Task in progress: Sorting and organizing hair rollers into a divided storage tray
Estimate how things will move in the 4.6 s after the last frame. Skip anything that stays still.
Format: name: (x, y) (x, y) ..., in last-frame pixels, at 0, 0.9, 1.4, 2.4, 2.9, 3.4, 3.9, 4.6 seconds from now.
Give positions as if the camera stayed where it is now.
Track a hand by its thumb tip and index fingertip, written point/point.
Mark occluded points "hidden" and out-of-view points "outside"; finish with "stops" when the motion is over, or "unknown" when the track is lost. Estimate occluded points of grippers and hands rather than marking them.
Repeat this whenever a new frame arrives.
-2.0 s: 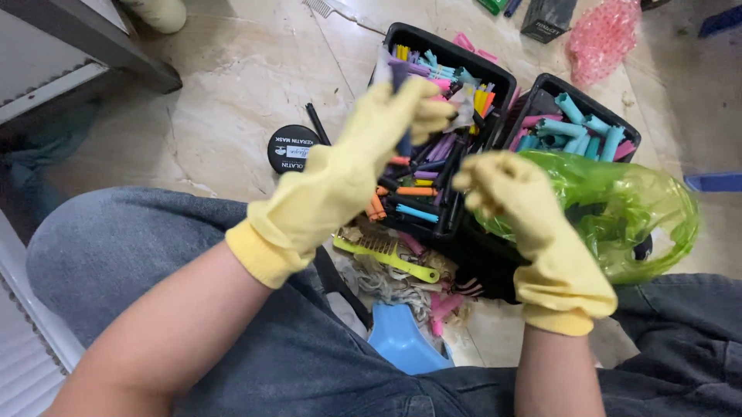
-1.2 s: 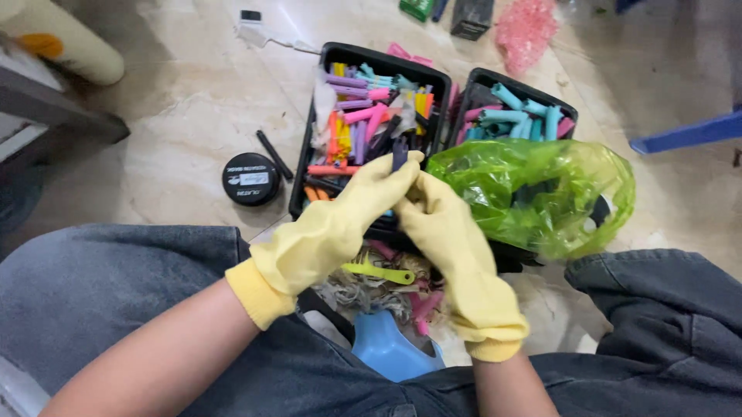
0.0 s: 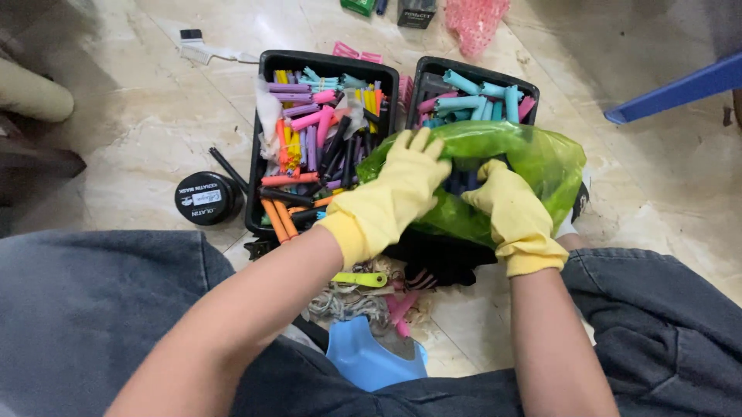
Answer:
green plastic bag: (487, 174) (449, 194) stops
dark blue hair roller: hidden hidden hidden hidden (444, 178) (526, 178) (479, 190) hidden
bunch of black hair rollers: (230, 170) (230, 170) (239, 180) (284, 137) (372, 247) (347, 206) (317, 180) (278, 133)
white paper scrap: hidden hidden hidden (347, 138) (403, 287) (367, 297) stops
left hand: (436, 203)/(442, 170) (113, 40)/(120, 30) (179, 112)/(178, 114) (296, 143)/(290, 145) (348, 290)/(354, 272) (340, 223)/(358, 215) (316, 192)/(326, 179) (281, 144)/(288, 129)
right hand: (462, 197)/(482, 179) (365, 151)/(359, 145) (332, 173)/(334, 167) (332, 201)/(339, 188) (430, 199)/(430, 187) (505, 195)/(520, 177) (471, 207)/(484, 194) (360, 106)/(366, 95)

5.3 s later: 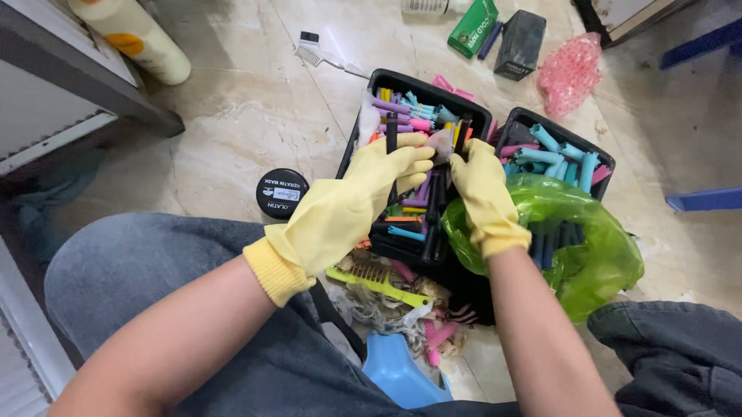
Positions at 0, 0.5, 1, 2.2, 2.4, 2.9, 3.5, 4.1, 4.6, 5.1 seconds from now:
bunch of black hair rollers: (392, 148) (425, 176) (401, 153) (402, 174) (397, 175) (406, 194) (421, 210) (401, 167) (383, 138) (378, 134)
left hand: (413, 153)/(422, 139) (447, 161)/(460, 164) (426, 160)/(431, 136) (443, 173)/(448, 160) (439, 166)/(441, 152) (441, 185)/(442, 171) (458, 204)/(463, 207) (425, 145)/(434, 136) (399, 110)/(416, 110) (403, 117)/(426, 110)
right hand: (453, 158)/(462, 157) (440, 209)/(441, 192) (463, 162)/(457, 142) (445, 219)/(424, 204) (441, 226)/(416, 218) (467, 187)/(461, 177) (435, 216)/(442, 194) (456, 184)/(447, 160) (398, 256)/(402, 242) (391, 257)/(398, 234)

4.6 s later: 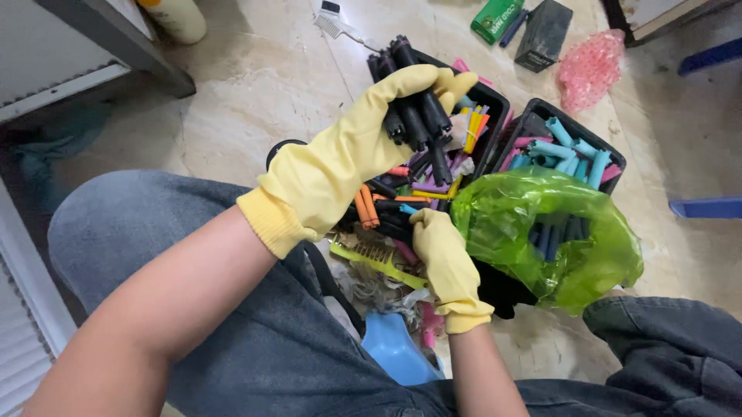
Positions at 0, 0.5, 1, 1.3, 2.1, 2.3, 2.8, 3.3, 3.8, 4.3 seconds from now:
bunch of black hair rollers: (412, 104) (407, 100) (401, 113) (410, 153) (430, 167) (430, 154) (466, 148) (486, 192) (491, 194) (573, 251)
left hand: (433, 76)/(448, 79) (436, 84)/(458, 79) (436, 109)/(446, 103) (445, 140)/(449, 148) (460, 155)/(463, 150) (475, 145)/(473, 130) (507, 181)/(493, 158) (553, 241)/(537, 203) (531, 198)/(521, 196) (576, 232)/(558, 213)
right hand: (407, 233)/(411, 221) (397, 236)/(406, 214) (420, 206)/(423, 198) (483, 170)/(498, 159) (476, 164)/(480, 148) (492, 163)/(487, 130) (496, 159)/(496, 148) (517, 193)/(533, 159) (536, 197)/(540, 175) (621, 235)/(584, 216)

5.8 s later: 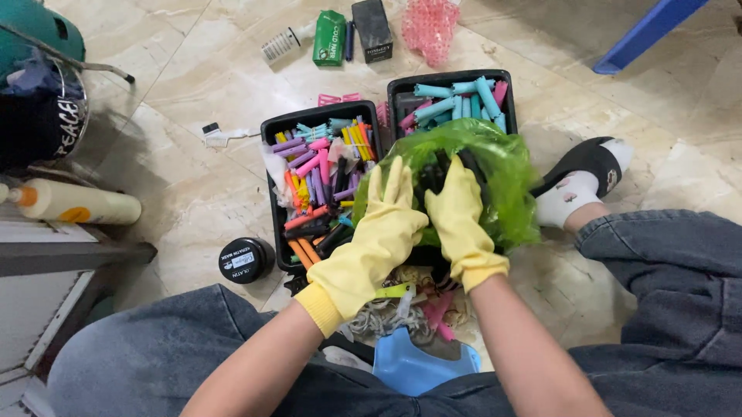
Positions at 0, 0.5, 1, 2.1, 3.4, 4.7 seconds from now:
green plastic bag: (458, 183) (455, 186) (449, 197) stops
bunch of black hair rollers: (441, 176) (449, 189) stops
bunch of black hair rollers: hidden hidden hidden (319, 238) (286, 226) (316, 197)
left hand: (418, 239)/(422, 229) (417, 226)/(420, 214) (425, 274)/(443, 231) (154, 180)/(180, 159) (235, 183)/(255, 179) (304, 226)/(303, 186)
right hand: (432, 189)/(454, 160) (468, 164)/(478, 149) (457, 189)/(448, 185) (332, 229)/(318, 222) (252, 223)/(253, 215) (307, 211)/(308, 207)

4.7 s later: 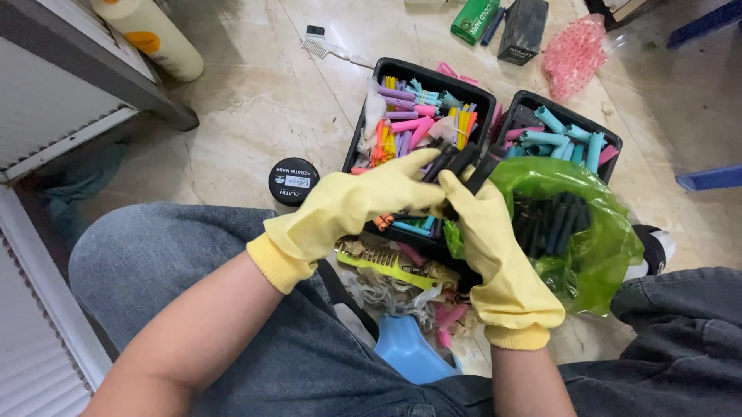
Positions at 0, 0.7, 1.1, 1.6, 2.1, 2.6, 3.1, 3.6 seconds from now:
bunch of black hair rollers: (461, 168) (425, 188) (400, 127) (361, 101) (376, 112) (408, 137) (403, 154) (365, 95)
left hand: (443, 191)/(443, 149) (424, 161)/(428, 149) (436, 106)/(431, 102) (392, 78)/(400, 90) (412, 96)/(425, 100) (437, 138)/(441, 121) (438, 139)/(445, 142) (384, 60)/(405, 59)
right hand: (446, 177)/(440, 172) (419, 209)/(419, 173) (402, 171)/(401, 147) (417, 223)/(412, 217) (429, 191)/(418, 180) (421, 167)/(426, 155) (439, 81)/(398, 85) (430, 152)/(423, 147)

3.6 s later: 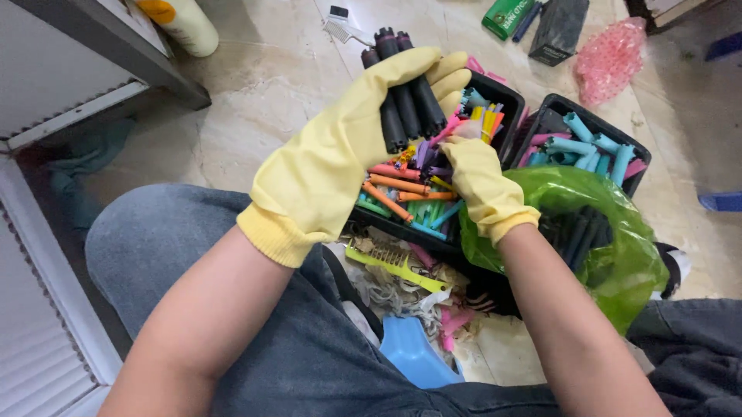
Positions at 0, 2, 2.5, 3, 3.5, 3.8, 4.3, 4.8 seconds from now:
bunch of black hair rollers: (402, 90) (414, 125) (414, 129) (425, 138) (447, 159) (424, 121) (416, 88) (415, 86)
left hand: (430, 54)/(451, 54) (442, 100)/(451, 94) (448, 106)/(460, 97) (456, 118)/(466, 109) (479, 132)/(490, 131) (461, 93)/(491, 103) (428, 59)/(464, 54) (403, 36)/(453, 30)
right hand: (451, 150)/(444, 144) (477, 220)/(453, 221) (454, 219)/(443, 216) (573, 136)/(586, 111) (497, 168)/(529, 146) (539, 146)/(548, 95) (511, 78)/(498, 71) (436, 168)/(453, 155)

